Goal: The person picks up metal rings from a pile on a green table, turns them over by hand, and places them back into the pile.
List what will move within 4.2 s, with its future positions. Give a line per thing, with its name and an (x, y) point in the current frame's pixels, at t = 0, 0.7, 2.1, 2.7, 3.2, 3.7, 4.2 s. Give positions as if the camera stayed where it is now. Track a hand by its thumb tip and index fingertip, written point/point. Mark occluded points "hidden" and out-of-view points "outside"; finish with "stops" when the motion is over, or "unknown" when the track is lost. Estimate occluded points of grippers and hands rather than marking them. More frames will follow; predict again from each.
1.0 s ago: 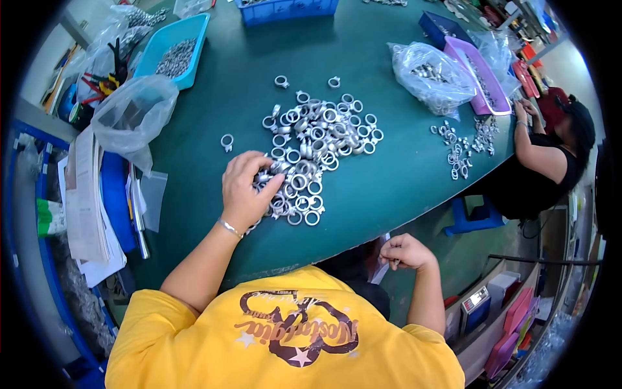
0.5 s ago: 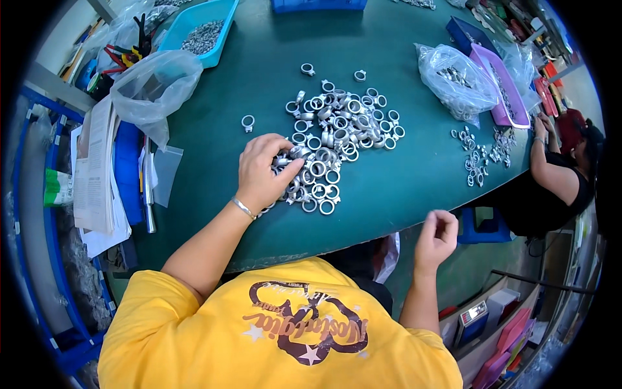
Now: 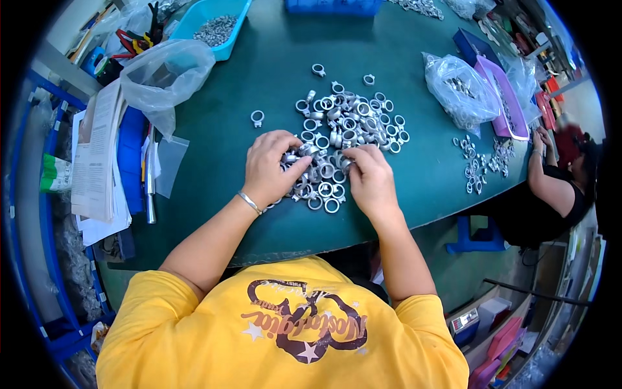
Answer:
silver metal ring: (346, 163) (363, 181) (364, 180) (365, 192) (365, 186) (368, 197) (363, 205)
bunch of silver metal rings: (299, 165) (299, 170) (309, 172) (301, 181) (295, 177) stops
left hand: (305, 161)/(297, 147) (305, 164)/(297, 150) (308, 186)/(302, 165) (304, 146)/(297, 114) (267, 118)/(265, 100) (268, 164)/(267, 150) (270, 165)/(268, 149)
right hand: (351, 162)/(347, 152) (365, 182)/(359, 174) (367, 184)/(369, 173) (371, 190)/(373, 183) (366, 192)/(373, 184) (366, 194)/(360, 187) (363, 204)/(359, 193)

